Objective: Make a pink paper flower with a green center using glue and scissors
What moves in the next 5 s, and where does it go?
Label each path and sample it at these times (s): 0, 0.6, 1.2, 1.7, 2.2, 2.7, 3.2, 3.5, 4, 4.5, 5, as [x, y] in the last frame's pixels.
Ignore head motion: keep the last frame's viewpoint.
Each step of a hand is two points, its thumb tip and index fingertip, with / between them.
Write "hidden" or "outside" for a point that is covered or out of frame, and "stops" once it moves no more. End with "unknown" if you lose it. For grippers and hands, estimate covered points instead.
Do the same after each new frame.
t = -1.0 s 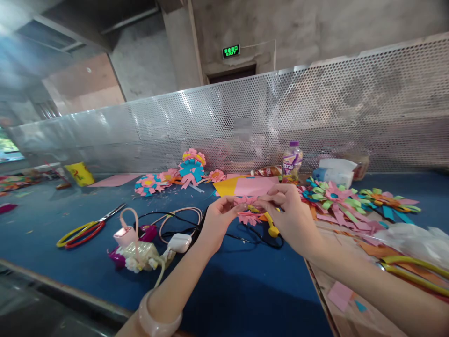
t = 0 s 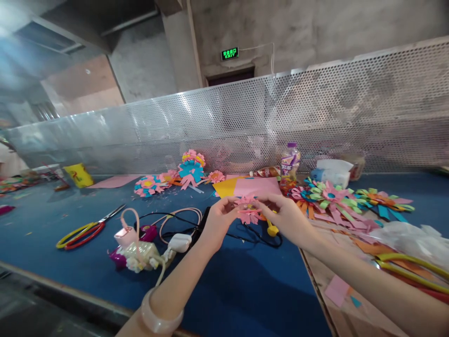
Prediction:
pink paper flower ring: [247, 210] [250, 215] [250, 217] [251, 217] [252, 217] [252, 219] [249, 216] [252, 218] [249, 211] [241, 206] [239, 206]
left hand: [244, 207]/[243, 200] [248, 212]/[247, 207] [250, 213]/[249, 211] [250, 211]/[250, 208] [251, 212]/[250, 210] [251, 212]/[251, 213] [249, 209]/[248, 209] [251, 212]/[251, 212] [241, 201]/[243, 198] [241, 205]/[239, 200] [243, 205]/[239, 199]
right hand: [254, 203]/[251, 206] [258, 209]/[254, 212] [259, 210]/[254, 216] [258, 211]/[253, 213] [258, 212]/[253, 215] [259, 213]/[255, 218] [254, 213]/[251, 211] [254, 210]/[252, 213] [250, 199]/[251, 205] [244, 192]/[244, 205] [245, 215]/[240, 211]

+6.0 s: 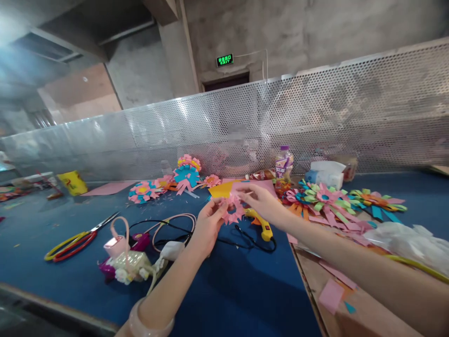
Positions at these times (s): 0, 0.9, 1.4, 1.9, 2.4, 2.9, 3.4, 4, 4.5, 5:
pink paper flower ring: [232, 209] [232, 205] [236, 208] [235, 207] [237, 209] [237, 209] [236, 209] [234, 207] [232, 206] [242, 215]
yellow hot glue gun: [261, 223] [264, 188] [283, 202] [276, 211] [279, 214] [280, 214] [279, 214] [276, 224] [282, 207] [261, 213]
left hand: [228, 203]/[229, 200] [228, 202]/[227, 200] [230, 206]/[227, 201] [229, 205]/[225, 201] [231, 208]/[228, 206] [232, 209]/[228, 206] [231, 208]/[228, 207] [230, 208]/[228, 207] [226, 204]/[222, 203] [234, 211]/[230, 208]
right hand: [243, 193]/[240, 193] [260, 206]/[260, 199] [269, 212]/[267, 217] [264, 222]/[267, 233] [268, 226]/[273, 237] [272, 228]/[280, 239] [273, 229]/[275, 234] [272, 235]/[275, 239] [268, 214]/[272, 223] [262, 211]/[278, 225]

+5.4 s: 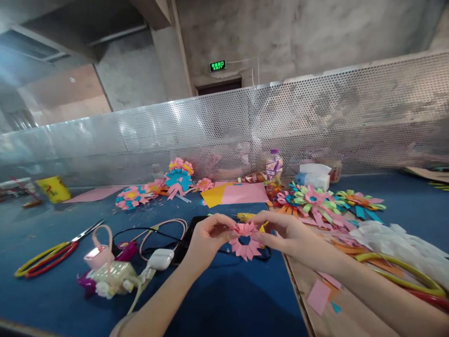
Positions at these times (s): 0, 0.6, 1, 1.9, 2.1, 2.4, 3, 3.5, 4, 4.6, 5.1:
pink paper flower ring: [245, 240] [245, 234] [245, 234] [245, 237] [245, 238] [245, 237] [246, 239] [248, 241] [251, 248] [252, 236] [261, 239]
left hand: [238, 233]/[234, 230] [237, 225]/[234, 224] [239, 224]/[236, 222] [242, 228]/[239, 225] [243, 228]/[240, 226] [243, 229]/[239, 225] [243, 230]/[240, 228] [245, 232]/[242, 229] [248, 241]/[247, 237] [252, 241]/[248, 230] [254, 251]/[252, 231]
right hand: [255, 232]/[248, 227] [257, 225]/[259, 223] [257, 228]/[257, 222] [256, 229]/[264, 220] [256, 229]/[266, 221] [256, 229]/[262, 218] [254, 229]/[251, 234] [253, 232]/[251, 231] [259, 241]/[260, 241] [261, 233]/[259, 224] [268, 227]/[273, 242]

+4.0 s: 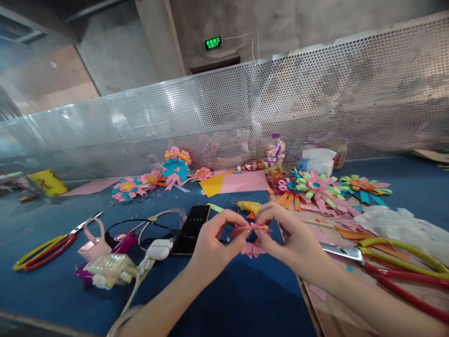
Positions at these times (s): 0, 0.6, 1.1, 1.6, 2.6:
pink paper flower ring: [251, 239] [252, 226] [261, 229] [254, 233] [187, 188]
left hand: [247, 232]/[246, 228] [251, 232]/[247, 220] [254, 242]/[252, 221] [258, 239]/[260, 242] [193, 195]/[194, 192]
right hand: [259, 231]/[260, 232] [262, 223]/[259, 213] [269, 217]/[275, 232] [265, 221]/[261, 232] [247, 218]/[254, 222]

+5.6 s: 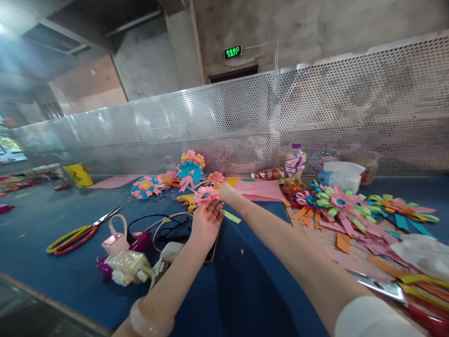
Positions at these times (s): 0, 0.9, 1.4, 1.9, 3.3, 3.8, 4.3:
pink paper flower ring: [206, 196] [208, 196] [212, 198] [231, 207] [224, 204] [225, 208] [223, 205]
yellow paper sheet: hidden [249, 144] [279, 271] [290, 280] [251, 184] [243, 191] [243, 191]
left hand: [209, 202]/[212, 200] [211, 202]/[212, 201] [215, 202]/[218, 200] [228, 207]/[231, 207] [227, 213]/[224, 209] [229, 212]/[224, 208] [225, 209]/[225, 207]

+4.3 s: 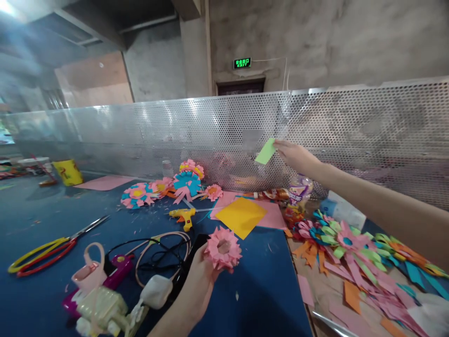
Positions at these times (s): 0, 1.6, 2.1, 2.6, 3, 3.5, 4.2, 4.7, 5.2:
pink paper flower ring: [223, 248] outside stops
light green paper rectangle: [266, 151] [304, 288] [310, 275] [290, 242] [291, 239] outside [352, 251] [319, 199] [356, 233]
large scissors with red and yellow handles: [337, 326] [337, 326] [357, 325] [379, 324] [401, 324] [332, 286] [402, 305] [388, 318] [395, 325]
left hand: [225, 251]/[225, 245] [265, 268]/[266, 263] [306, 280]/[299, 279] [288, 251]/[282, 249] [284, 256]/[285, 252] outside [340, 272]/[328, 257] [303, 214]/[301, 203] [330, 243]/[322, 229]
right hand: [280, 155]/[272, 147] [331, 288]/[328, 288] unknown

